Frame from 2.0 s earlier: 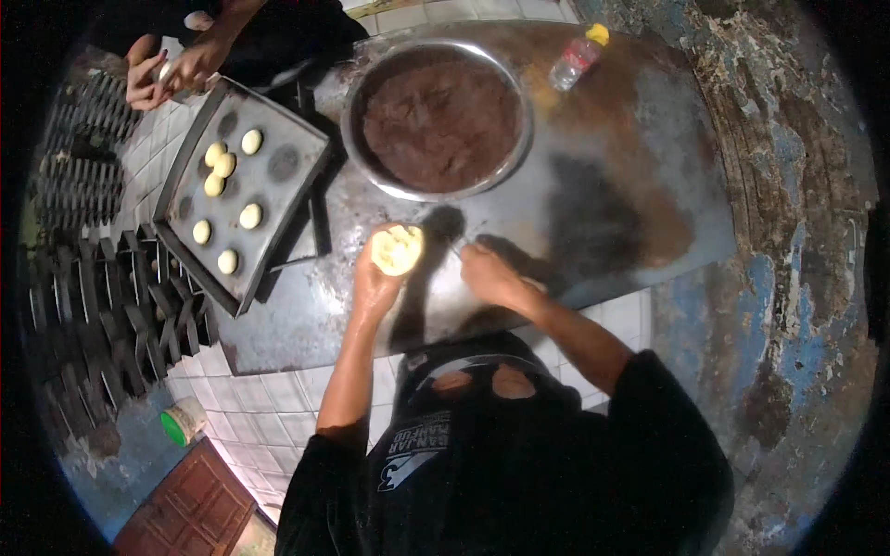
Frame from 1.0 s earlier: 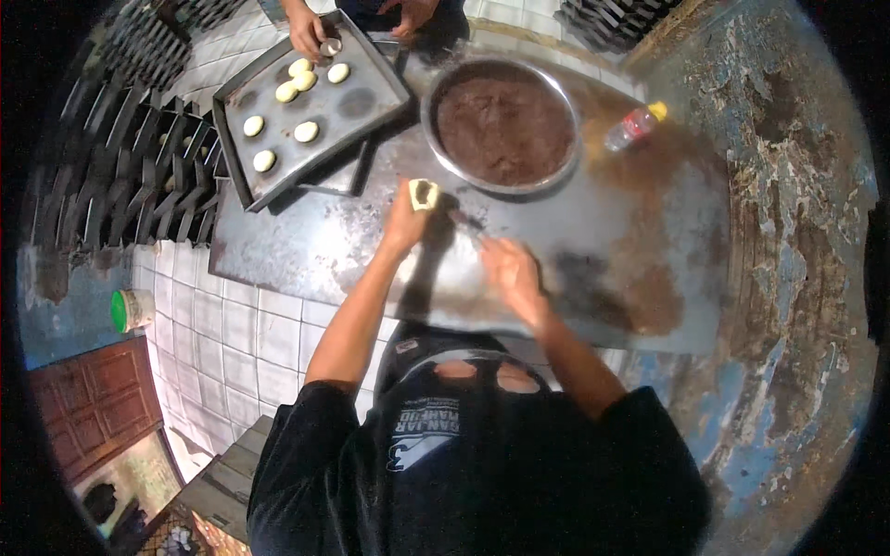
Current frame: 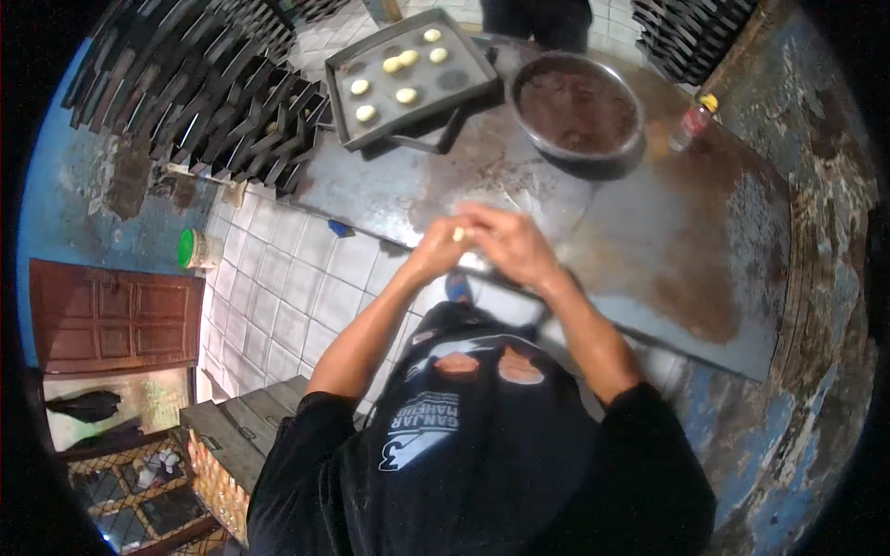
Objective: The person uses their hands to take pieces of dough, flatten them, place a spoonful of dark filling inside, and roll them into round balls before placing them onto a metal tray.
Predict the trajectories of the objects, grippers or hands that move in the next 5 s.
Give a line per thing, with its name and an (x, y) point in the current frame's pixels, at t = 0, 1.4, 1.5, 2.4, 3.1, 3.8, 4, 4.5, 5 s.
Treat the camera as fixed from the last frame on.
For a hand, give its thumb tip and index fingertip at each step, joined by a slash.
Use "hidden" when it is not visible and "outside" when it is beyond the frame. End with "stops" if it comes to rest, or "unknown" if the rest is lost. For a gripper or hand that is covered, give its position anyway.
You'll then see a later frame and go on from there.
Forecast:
metal spoon: hidden hidden hidden hidden (608, 143) (543, 144) (549, 183) hidden hidden
pale dough piece: (459, 234) (356, 63) stops
pale dough piece: (409, 57) (409, 57) (407, 56) (528, 222) (537, 117) (535, 126) (516, 156) (528, 219) (464, 219)
left hand: (484, 236)/(488, 223) (393, 76)/(391, 58) (402, 78)/(400, 61) (507, 212)/(516, 211) (546, 145)/(544, 122) (538, 137)/(529, 115) (528, 173)/(525, 154) (551, 230)/(550, 217) (491, 216)/(488, 186)
right hand: (472, 233)/(466, 213) (434, 55)/(446, 56) (422, 63)/(430, 67) (535, 220)/(538, 211) (609, 162)/(610, 165) (551, 164)/(553, 155) (559, 197)/(563, 186) (552, 239)/(559, 216) (478, 218)/(471, 204)

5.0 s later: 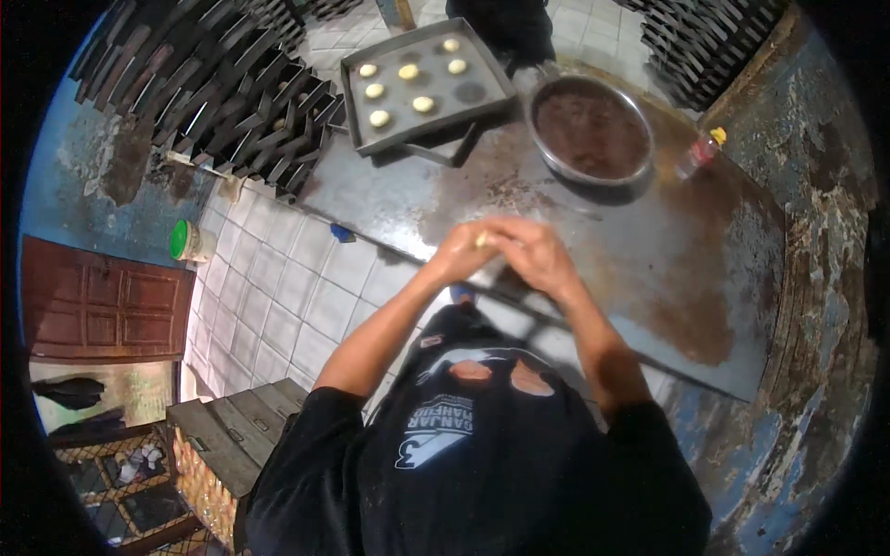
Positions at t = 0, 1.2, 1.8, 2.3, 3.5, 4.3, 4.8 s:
pale dough piece: (483, 239) (461, 95) stops
pale dough piece: (409, 71) (409, 71) (460, 151) (544, 263) (542, 142) (542, 214) (541, 235)
left hand: (508, 238)/(504, 207) (387, 131)/(391, 125) (445, 139)/(457, 147) (525, 243)/(526, 243) (559, 151)/(553, 135) (553, 235)/(553, 206) (562, 235)/(559, 217)
right hand: (498, 240)/(491, 225) (445, 82)/(448, 78) (452, 144)/(455, 121) (554, 261)/(558, 250) (619, 162)/(621, 172) (571, 209)/(577, 200) (562, 249)/(575, 230)

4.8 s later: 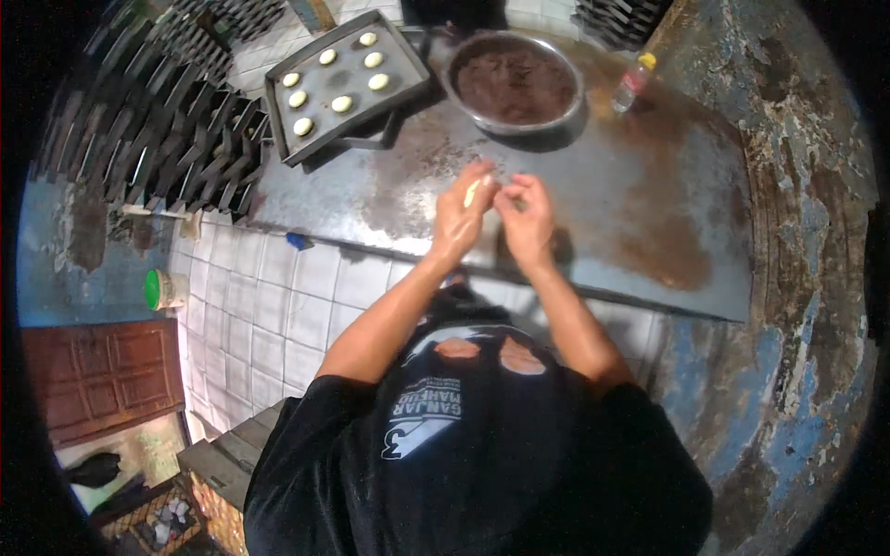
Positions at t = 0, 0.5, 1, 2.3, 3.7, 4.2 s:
metal baking tray: (345, 85) (345, 85) (345, 85) (345, 85) (137, 175) hidden
pale dough piece: (473, 192) (388, 172) (323, 97) (317, 68) (317, 68) hidden
left hand: (489, 185)/(486, 170) (368, 152)/(397, 155) (295, 95)/(311, 94) (296, 106)/(294, 87) (143, 345)/(141, 340) unknown
right hand: (494, 199)/(504, 178) (376, 173)/(382, 149) (313, 97)/(323, 102) (363, 48)/(367, 35) (287, 35)/(294, 19) unknown

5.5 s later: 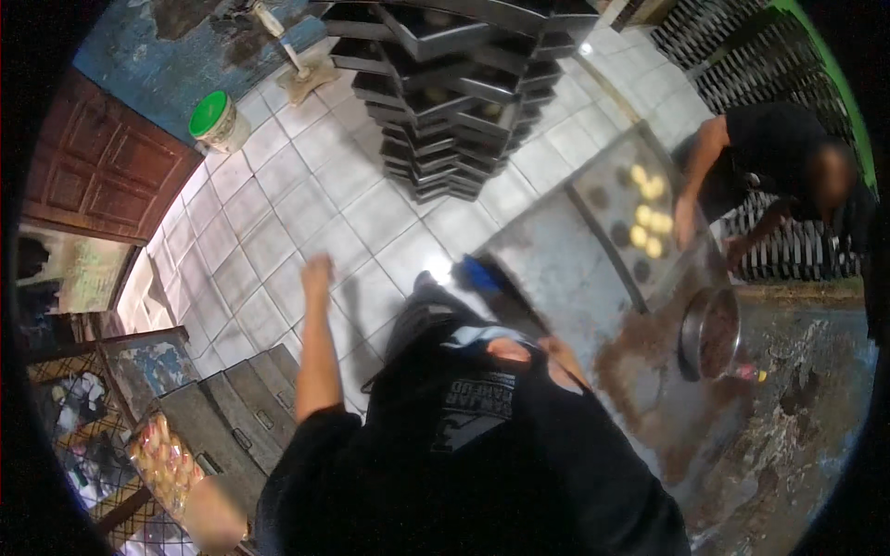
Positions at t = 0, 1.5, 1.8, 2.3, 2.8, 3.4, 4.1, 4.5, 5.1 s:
metal spoon: hidden hidden hidden (660, 376) (695, 363) (671, 365) (654, 382) stops
pale dough piece: hidden (662, 325) (654, 391) (644, 390) (683, 348) (679, 351) (665, 418) (648, 426) (642, 312)
left hand: (306, 248)/(310, 255) (660, 307)/(651, 312) (670, 371)/(660, 377) (640, 400)/(643, 386) (679, 363)/(684, 345) (676, 351)/(680, 342) (668, 423)/(664, 413) (648, 432)/(652, 414) (651, 291)/(639, 281)
right hand: (529, 342)/(529, 349) (665, 328)/(674, 318) (660, 391)/(661, 381) (651, 387)/(654, 383) (699, 374)/(696, 373) (672, 385)/(676, 374) (665, 434)/(681, 423) (651, 429)/(654, 418) (649, 299)/(634, 297)

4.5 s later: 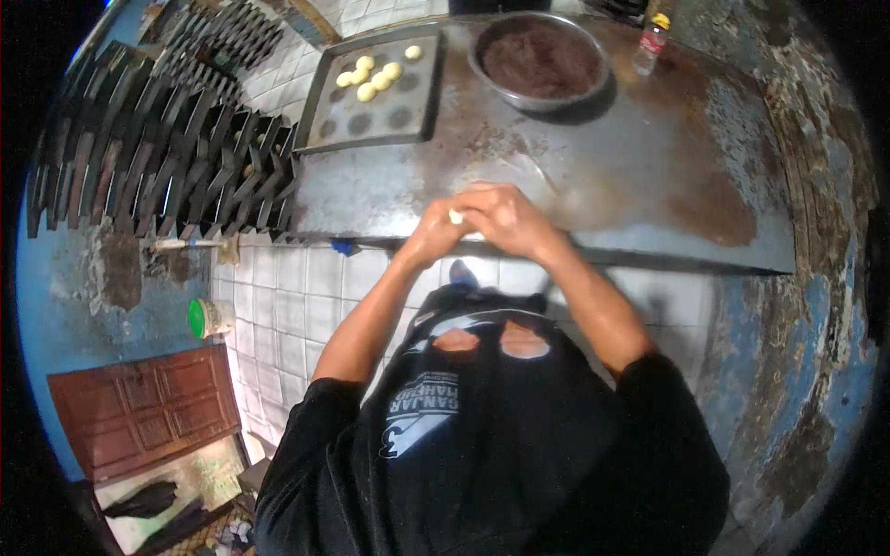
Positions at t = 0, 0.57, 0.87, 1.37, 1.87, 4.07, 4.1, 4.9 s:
pale dough piece: (456, 215) (375, 152) (370, 137) (362, 119) stops
pale dough piece: (392, 71) (392, 71) (392, 71) (395, 67) (398, 146) (501, 178) (504, 175) (421, 175)
left hand: (481, 218)/(484, 197) (351, 134)/(366, 134) (326, 184)/(323, 179) (327, 196)/(323, 188) (387, 139)/(409, 144) (529, 187)/(516, 163) (530, 188)/(516, 167) (407, 152)/(440, 151)
right hand: (470, 214)/(456, 201) (361, 137)/(361, 149) (369, 131)/(362, 114) (377, 91)/(372, 82) (386, 153)/(389, 143) (525, 175)/(517, 154) (524, 185)/(510, 160) (415, 192)/(423, 157)

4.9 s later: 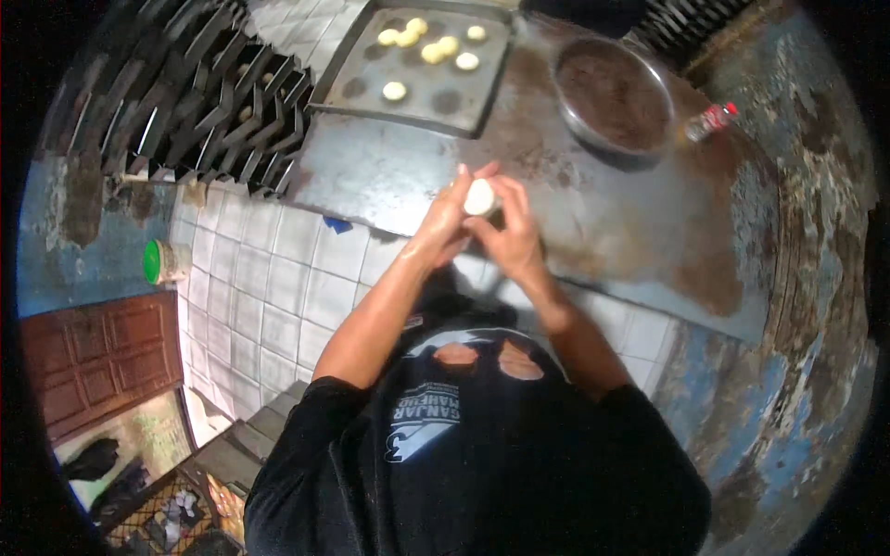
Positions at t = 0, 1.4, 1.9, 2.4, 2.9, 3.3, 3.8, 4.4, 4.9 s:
metal baking tray: (416, 64) (416, 64) (416, 64) (416, 64) (416, 64) (416, 64) (416, 64) (407, 66) (446, 96)
metal spoon: (577, 199) (577, 199) (577, 199) (571, 190) (609, 145) (561, 135) (532, 194) hidden hidden
pale dough piece: (478, 197) (435, 100) stops
pale dough piece: (432, 53) (459, 45) (538, 224) (514, 214) (535, 128) (542, 132) (462, 185) (367, 217) (402, 254)
left hand: (470, 167)/(501, 172) (410, 106)/(413, 104) (536, 191)/(538, 206) (529, 228)/(527, 197) (548, 139)/(542, 120) (554, 141)/(542, 126) (474, 206)/(467, 178) (385, 228)/(376, 206) (407, 259)/(412, 247)
right hand: (470, 218)/(491, 180) (467, 48)/(471, 44) (537, 227)/(536, 216) (571, 215)/(572, 209) (618, 140)/(617, 148) (569, 156)/(562, 142) (538, 205)/(543, 182) (476, 118)/(483, 102) (535, 221)/(562, 186)

